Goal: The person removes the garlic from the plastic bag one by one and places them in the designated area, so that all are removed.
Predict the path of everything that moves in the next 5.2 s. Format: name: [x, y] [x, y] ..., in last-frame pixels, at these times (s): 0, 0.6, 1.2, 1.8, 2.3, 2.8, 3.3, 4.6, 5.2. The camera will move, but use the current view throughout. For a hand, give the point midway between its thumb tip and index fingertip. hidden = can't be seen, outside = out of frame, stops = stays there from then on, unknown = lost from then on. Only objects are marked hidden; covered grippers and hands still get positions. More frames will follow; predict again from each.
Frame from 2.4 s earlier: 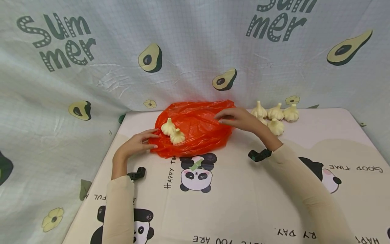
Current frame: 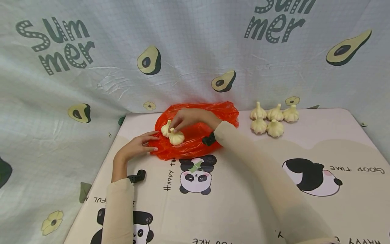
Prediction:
garlic bulb: [177, 138] [183, 137] [195, 130] [212, 127] [222, 129] [232, 129] [242, 130] [267, 127] [278, 125]
right hand: [169, 133] [178, 130] [191, 123] [205, 122] [215, 124] [226, 125] [237, 126] [263, 122] [274, 119]

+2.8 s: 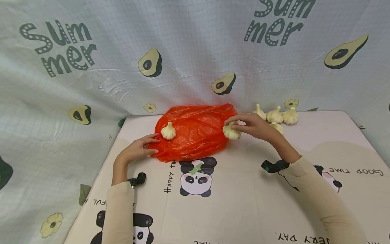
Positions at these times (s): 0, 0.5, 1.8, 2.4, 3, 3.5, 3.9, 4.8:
garlic bulb: [232, 131] [242, 131] [266, 129] [278, 126] [288, 124] [295, 122] [298, 122] [297, 126]
right hand: [227, 127] [237, 127] [262, 124] [273, 121] [283, 118] [290, 115] [294, 116] [293, 121]

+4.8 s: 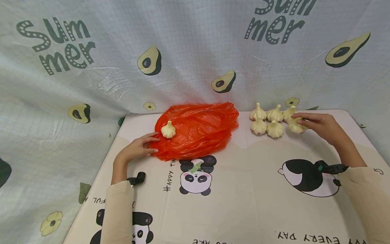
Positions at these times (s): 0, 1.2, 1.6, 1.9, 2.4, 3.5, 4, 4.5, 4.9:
garlic bulb: [297, 125] [295, 130] stops
right hand: [293, 120] [292, 123] [292, 123] [292, 124] [291, 123] [289, 126] [294, 120] [279, 117] [262, 121]

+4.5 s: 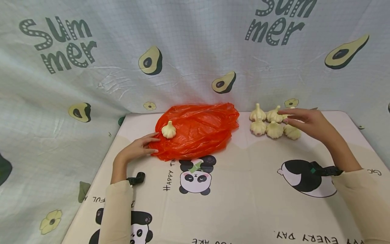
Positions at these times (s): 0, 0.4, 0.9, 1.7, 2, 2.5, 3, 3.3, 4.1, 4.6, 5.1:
garlic bulb: [169, 131] [169, 131] [169, 131] [169, 131] [169, 131] [169, 131] [169, 131] [169, 131] [168, 129] [171, 123] [192, 121]
left hand: [156, 146] [156, 146] [157, 146] [154, 139] [154, 138] [154, 137] [154, 136] [154, 137] [155, 139] unknown
right hand: [279, 118] [262, 121] [239, 122] [213, 119] [205, 118] [188, 113] [174, 115] [169, 120] [164, 123] [167, 117] [180, 112]

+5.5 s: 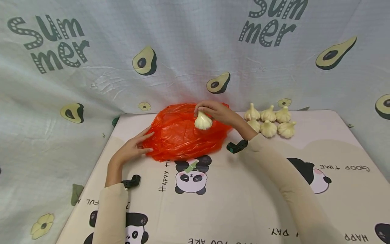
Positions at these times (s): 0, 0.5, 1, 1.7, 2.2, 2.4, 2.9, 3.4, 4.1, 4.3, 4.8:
garlic bulb: [203, 121] [212, 121] [215, 117] [231, 118] [241, 121] [242, 122] [247, 123] [251, 125] [254, 132] [255, 133] [254, 139]
right hand: [195, 112] [204, 113] [209, 110] [224, 114] [235, 117] [237, 118] [240, 119] [246, 117] [248, 125] [249, 127] [248, 133]

